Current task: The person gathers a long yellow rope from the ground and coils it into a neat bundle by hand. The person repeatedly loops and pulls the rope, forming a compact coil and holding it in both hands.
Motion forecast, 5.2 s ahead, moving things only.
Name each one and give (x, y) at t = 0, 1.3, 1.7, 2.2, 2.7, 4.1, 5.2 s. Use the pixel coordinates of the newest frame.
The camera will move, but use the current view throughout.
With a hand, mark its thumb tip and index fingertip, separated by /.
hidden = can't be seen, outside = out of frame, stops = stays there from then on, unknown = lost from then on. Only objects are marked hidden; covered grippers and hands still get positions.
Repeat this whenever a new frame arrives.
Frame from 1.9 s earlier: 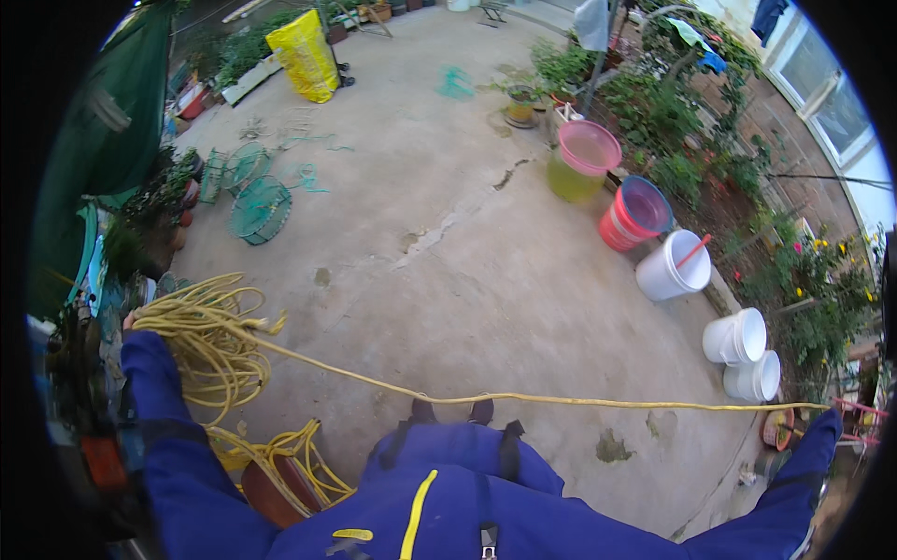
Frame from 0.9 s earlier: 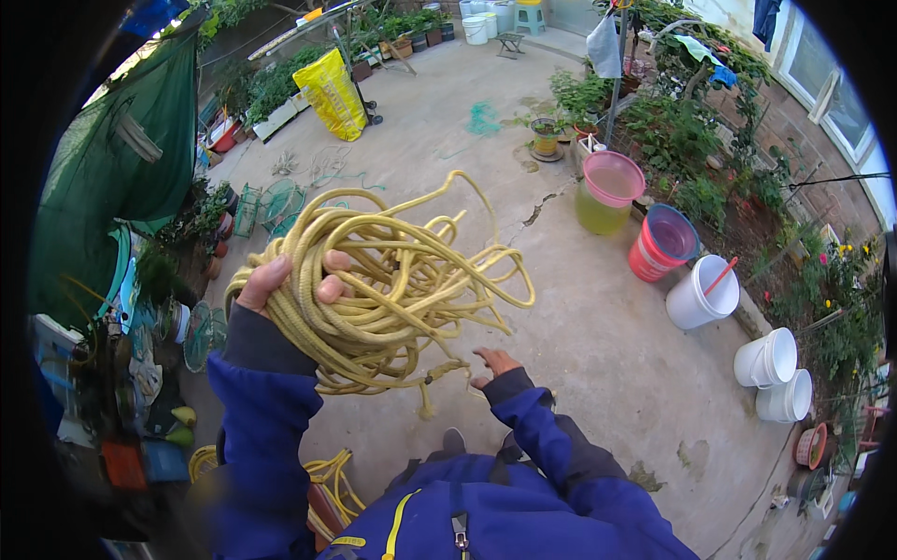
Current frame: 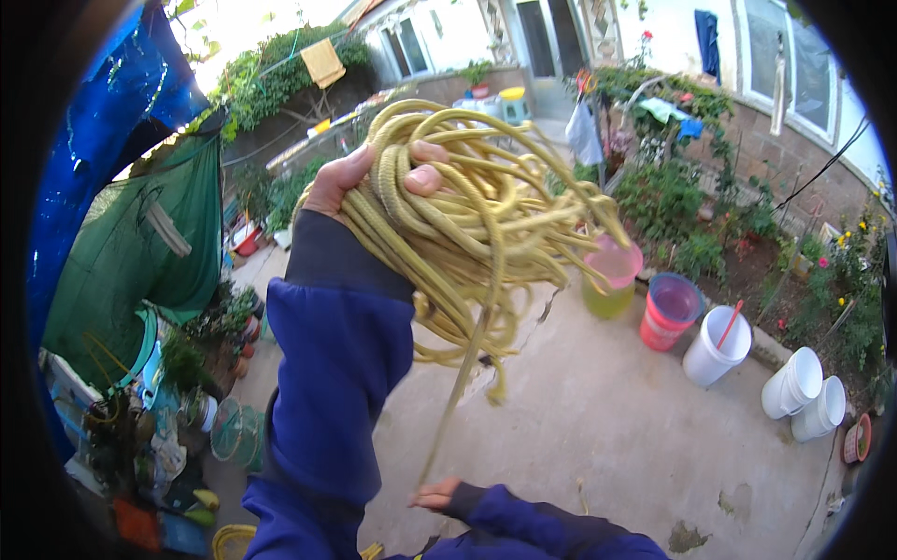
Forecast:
long yellow rope: (455, 224) (458, 397) (486, 327) (574, 363) (425, 392) (425, 396) (441, 427)
left hand: (361, 145)/(427, 145) (407, 419)/(437, 370) (423, 283)/(449, 280) (401, 284)/(458, 288) (335, 342)/(378, 331) (374, 373)/(408, 354) (454, 449)/(463, 421)
right hand: (424, 504)/(413, 501) (626, 325)/(639, 329) (543, 471)/(543, 472) (470, 394)/(462, 391) (567, 319)/(575, 314) (573, 380)/(575, 379) (470, 438)/(455, 423)

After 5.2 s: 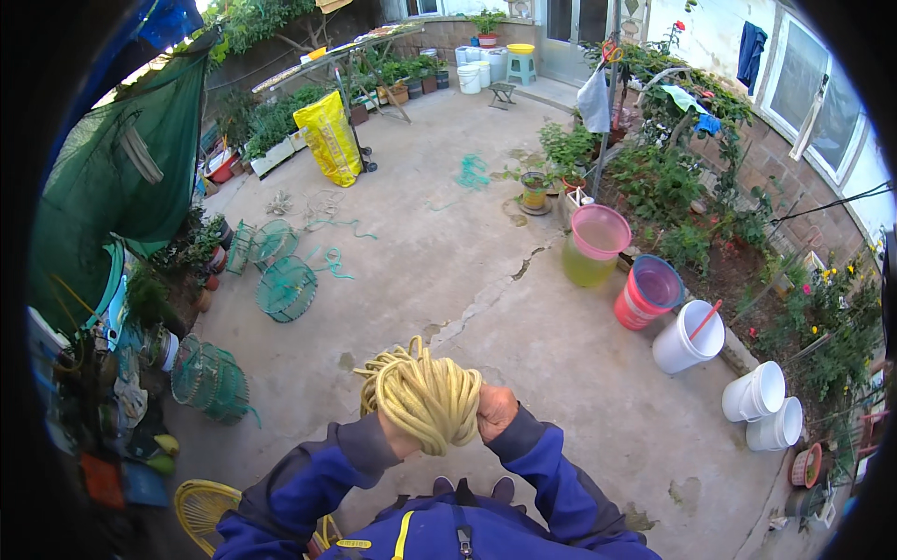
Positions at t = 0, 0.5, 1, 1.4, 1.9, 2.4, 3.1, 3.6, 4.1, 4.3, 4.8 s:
long yellow rope: (428, 398) (435, 407) (451, 420) (404, 393) (317, 298) (313, 260) (346, 181) (334, 155) (320, 142) (326, 139) (342, 124)
left hand: (443, 426)/(454, 394) (431, 397)/(451, 380) (449, 421)/(454, 398) (416, 391)/(418, 372) (327, 295)/(334, 283) (320, 258)/(323, 248) (349, 190)/(347, 189) (334, 159)/(333, 165) (317, 134)/(316, 138) (320, 129)/(318, 133) (323, 118)/(330, 119)
right hand: (457, 411)/(443, 395) (473, 416)/(465, 393) (491, 428)/(471, 411) (431, 388)/(415, 380) (330, 302)/(323, 295) (323, 254)/(319, 255) (341, 177)/(353, 174) (333, 149)/(342, 149) (343, 141)/(347, 143) (351, 142)/(357, 144) (366, 128)/(370, 130)

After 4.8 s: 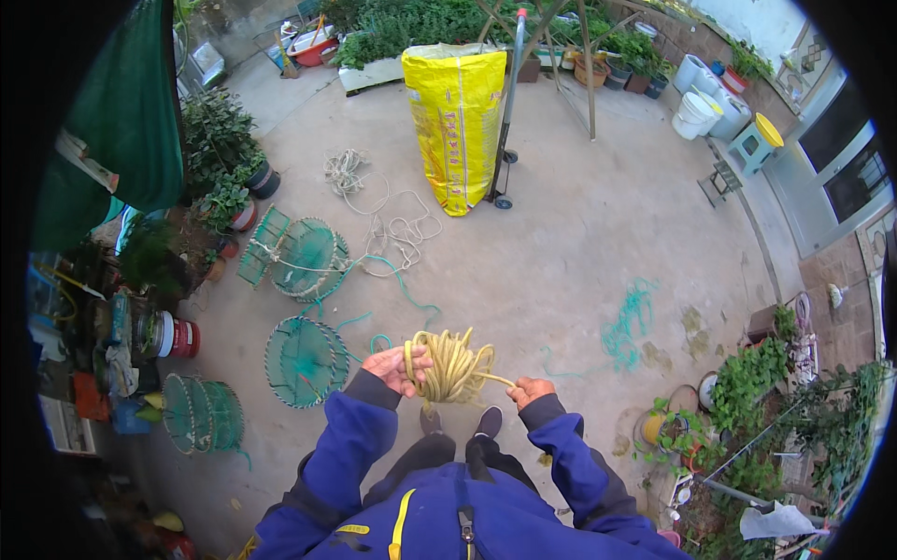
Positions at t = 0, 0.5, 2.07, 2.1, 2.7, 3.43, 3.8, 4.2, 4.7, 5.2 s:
long yellow rope: (448, 365) (444, 356) (480, 355) (479, 355) (463, 336) (462, 384) (463, 390) (374, 205) (384, 182) (384, 182)
left hand: (393, 354)/(418, 354) (438, 381)/(463, 364) (466, 368)/(477, 371) (469, 368)/(477, 373) (478, 356)/(476, 378) (467, 389)/(471, 405) (416, 381)/(425, 376) (343, 369)/(348, 350) (341, 368)/(350, 356) (394, 337)/(388, 345)
right hand: (508, 392)/(515, 394) (467, 387)/(464, 377) (500, 350)/(504, 347) (496, 355)/(500, 351) (454, 352)/(455, 331) (495, 424)/(506, 415) (480, 372)/(485, 372) (397, 182)/(397, 187) (461, 355)/(459, 355) (552, 532)/(550, 531)

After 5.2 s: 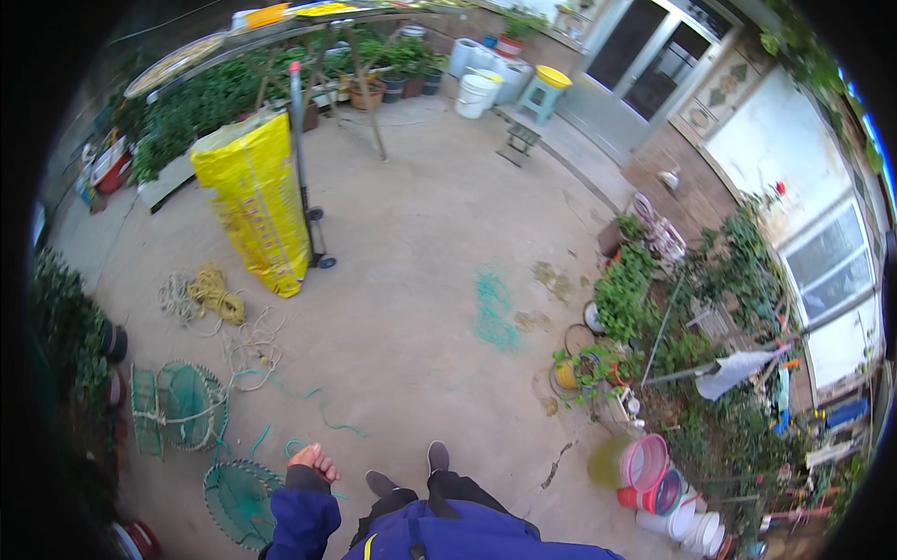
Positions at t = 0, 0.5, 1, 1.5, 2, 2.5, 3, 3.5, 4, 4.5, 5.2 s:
left hand: (315, 450)/(316, 460) (455, 359)/(469, 351) (589, 311)/(598, 328) (633, 439)/(653, 414) (613, 492)/(631, 482) outside outside outside unknown
right hand: (553, 506)/(552, 507) (551, 484)/(551, 483) (587, 356)/(598, 334) (634, 429)/(624, 414) outside outside outside outside unknown

